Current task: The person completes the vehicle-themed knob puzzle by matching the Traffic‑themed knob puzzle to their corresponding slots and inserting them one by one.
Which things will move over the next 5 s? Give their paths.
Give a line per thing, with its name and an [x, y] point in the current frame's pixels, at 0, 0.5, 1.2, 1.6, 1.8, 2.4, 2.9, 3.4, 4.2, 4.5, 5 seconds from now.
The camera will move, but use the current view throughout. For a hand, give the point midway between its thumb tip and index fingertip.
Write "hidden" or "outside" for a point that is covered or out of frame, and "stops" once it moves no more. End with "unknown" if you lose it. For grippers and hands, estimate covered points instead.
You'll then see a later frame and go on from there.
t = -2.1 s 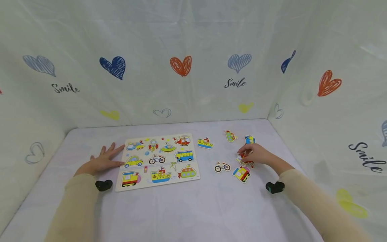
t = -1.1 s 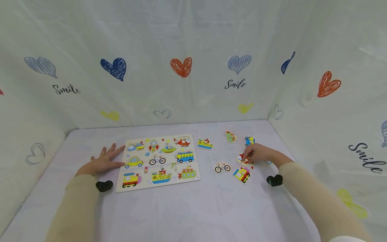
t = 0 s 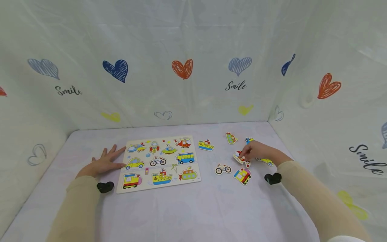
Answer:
red helicopter puzzle piece: [241, 159] [227, 156] [209, 153] [198, 149] [194, 147] [183, 143] stops
right hand: [242, 160] [228, 157] [208, 153] [197, 149] [192, 148] [184, 143] [181, 142] stops

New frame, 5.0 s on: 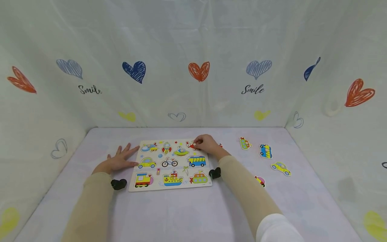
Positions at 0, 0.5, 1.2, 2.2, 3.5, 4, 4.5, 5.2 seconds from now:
yellow car puzzle piece: [281, 168] [281, 168] [281, 168] hidden [280, 167] [281, 167] [281, 166] [259, 161]
right hand: [192, 146] [191, 146] [211, 153] [249, 159] [282, 166] [281, 166] [282, 166] [259, 161]

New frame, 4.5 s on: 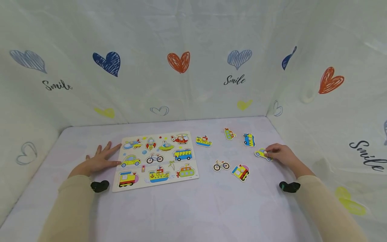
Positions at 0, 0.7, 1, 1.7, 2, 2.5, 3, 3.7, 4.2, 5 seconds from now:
yellow car puzzle piece: [263, 155] [243, 152] [231, 153] [200, 156] [193, 157] [176, 160] [157, 160] [142, 159] [130, 161] [129, 160]
right hand: [264, 154] [243, 151] [231, 152] [199, 156] [191, 158] [173, 161] [155, 159] [139, 158] [126, 160] [126, 161]

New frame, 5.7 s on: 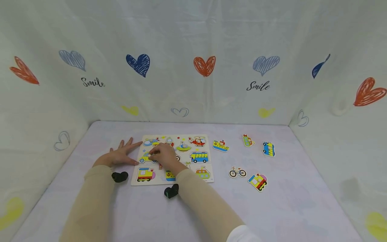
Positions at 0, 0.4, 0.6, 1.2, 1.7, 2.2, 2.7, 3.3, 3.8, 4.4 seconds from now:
right hand: [145, 157] [145, 157] [145, 157] [145, 158] [148, 158] [166, 151] [183, 153] [206, 159] [225, 164] [231, 173]

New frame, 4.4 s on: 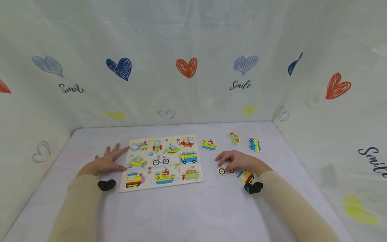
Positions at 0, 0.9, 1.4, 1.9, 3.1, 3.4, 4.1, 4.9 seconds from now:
bicycle puzzle piece: [226, 170] [226, 170] [224, 172] [223, 172] [200, 164] [189, 161] [169, 161] [160, 161]
right hand: [220, 171] [221, 171] [221, 172] [220, 172] [197, 166] [186, 163] [165, 161] [156, 160]

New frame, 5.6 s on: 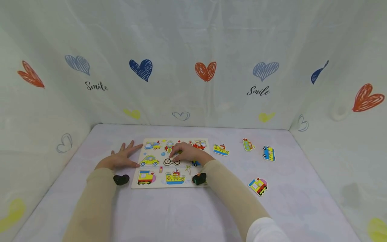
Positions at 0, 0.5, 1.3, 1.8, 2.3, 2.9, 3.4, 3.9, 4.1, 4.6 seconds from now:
right hand: [168, 161] [168, 161] [168, 162] [167, 161] [168, 157] [184, 150] [205, 149] [225, 153] [234, 154] [252, 154]

